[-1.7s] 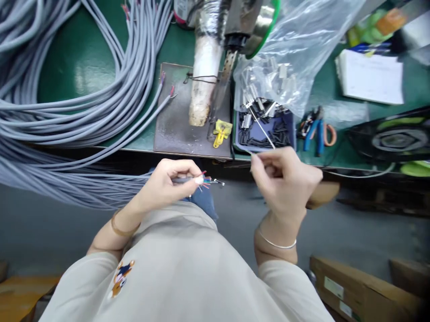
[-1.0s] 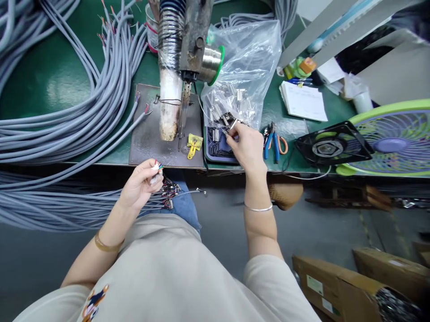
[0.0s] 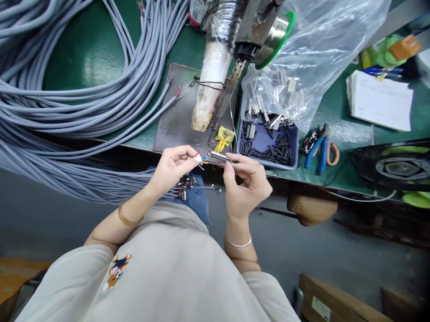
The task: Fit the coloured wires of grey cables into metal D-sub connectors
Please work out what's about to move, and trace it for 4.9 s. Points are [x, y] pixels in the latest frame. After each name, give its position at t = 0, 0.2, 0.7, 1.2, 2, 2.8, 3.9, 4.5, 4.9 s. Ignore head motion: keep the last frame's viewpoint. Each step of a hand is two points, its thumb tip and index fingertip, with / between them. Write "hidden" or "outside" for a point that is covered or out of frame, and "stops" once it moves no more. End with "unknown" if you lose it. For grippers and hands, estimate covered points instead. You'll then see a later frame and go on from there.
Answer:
grey cable with coloured wires: [192, 161] [194, 161] [194, 154] stops
metal D-sub connector: [219, 157] [219, 154] [212, 149] [213, 148] [212, 150] [212, 146] stops
thin solder wire: [234, 125] [229, 122] [230, 115] [227, 118] [228, 118] [227, 118] [226, 122] stops
left hand: [208, 161]/[199, 166] [208, 159]/[200, 164] [206, 152]/[201, 158] [207, 150]/[201, 155] [207, 156]/[201, 159] [204, 153]/[200, 157] stops
right hand: [225, 165]/[227, 169] [225, 163]/[225, 164] [216, 163]/[216, 167] [216, 160]/[217, 163] [218, 160]/[219, 165] [214, 160]/[215, 162] stops

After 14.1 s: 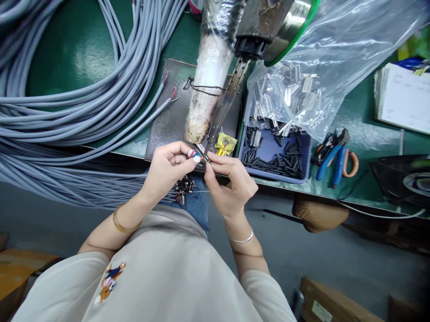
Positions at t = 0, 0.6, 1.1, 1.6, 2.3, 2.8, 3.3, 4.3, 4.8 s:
grey cable with coloured wires: [189, 158] [190, 157] [190, 158] [190, 160] [190, 158] [190, 160] [190, 180] [187, 190] [189, 183]
metal D-sub connector: [201, 152] [203, 151] [202, 152] [201, 154] [202, 153] [203, 157] [214, 174] [210, 180] [209, 177]
thin solder wire: [222, 134] [223, 135] [222, 138] [222, 139] [227, 132] [228, 131] [234, 129] [230, 139] [232, 142]
left hand: [204, 161]/[194, 161] [204, 160]/[193, 161] [203, 160]/[193, 162] [202, 165]/[193, 165] [203, 163]/[193, 163] [203, 165]/[193, 163] [204, 184]/[203, 180] [200, 193]/[201, 193] [199, 188]/[196, 184]
right hand: [207, 164]/[208, 171] [206, 164]/[207, 168] [205, 164]/[206, 171] [208, 167]/[208, 173] [209, 167]/[210, 172] [207, 171]/[208, 178] [211, 174]/[217, 181] [215, 179]/[221, 183] [237, 183]/[237, 183]

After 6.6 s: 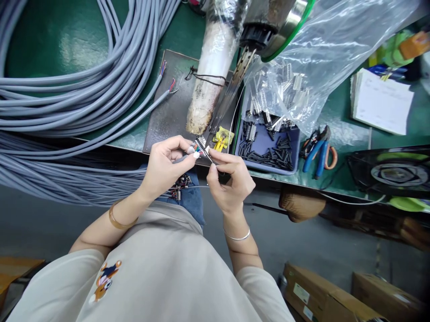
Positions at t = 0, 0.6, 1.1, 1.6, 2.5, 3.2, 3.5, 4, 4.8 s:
grey cable with coloured wires: [187, 156] [189, 152] [188, 156] [189, 154] [188, 152] [187, 176] [178, 179] [181, 184] [173, 176]
metal D-sub connector: [204, 149] [206, 146] [205, 149] [206, 147] [204, 147] [213, 166] [201, 170] [203, 171] [199, 173]
thin solder wire: [232, 123] [232, 121] [233, 121] [231, 120] [229, 122] [234, 130] [230, 139] [228, 148] [259, 133]
left hand: [200, 157]/[191, 158] [200, 151]/[190, 154] [198, 157]/[191, 158] [200, 153]/[192, 155] [199, 155]/[191, 155] [198, 175]/[198, 178] [193, 181]/[184, 181] [191, 186]/[194, 184] [189, 174]/[178, 179]
right hand: [210, 166]/[212, 172] [210, 161]/[213, 167] [210, 164]/[212, 170] [210, 159]/[212, 164] [208, 161]/[210, 167] [214, 168]/[217, 171] [220, 175]/[220, 176] [198, 183]/[199, 191] [255, 148]/[260, 152]

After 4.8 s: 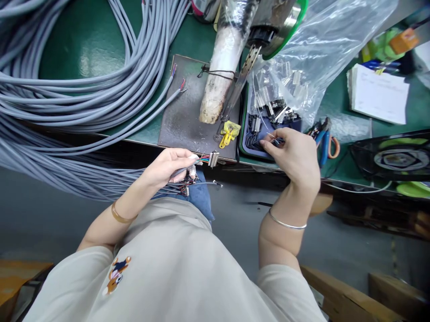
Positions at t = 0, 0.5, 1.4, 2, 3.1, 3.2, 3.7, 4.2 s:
grey cable with coloured wires: [189, 164] [194, 161] [197, 162] [195, 163] [204, 166] [204, 165] [200, 154] [205, 141]
metal D-sub connector: [214, 159] [217, 156] [217, 154] [214, 153] [214, 156] [214, 156] [215, 144] [218, 136]
thin solder wire: [265, 125] [250, 134] [243, 134] [239, 135] [236, 129] [236, 129] [236, 127] [237, 116]
small black sleeve: [262, 141] [239, 166] [223, 161] [216, 165] hidden hidden hidden hidden
left hand: [205, 160]/[193, 167] [208, 156]/[195, 166] [210, 159]/[205, 163] [206, 161]/[204, 163] [202, 171]/[212, 173] [202, 169]/[211, 171] [205, 152]/[208, 157] [207, 141]/[212, 145]
right hand: [261, 140]/[266, 143] [240, 165]/[242, 163] [226, 160]/[223, 164] [219, 162]/[218, 170] [218, 159]/[212, 153] [218, 159]/[212, 152] [233, 157]/[233, 153] [224, 150]/[223, 155]

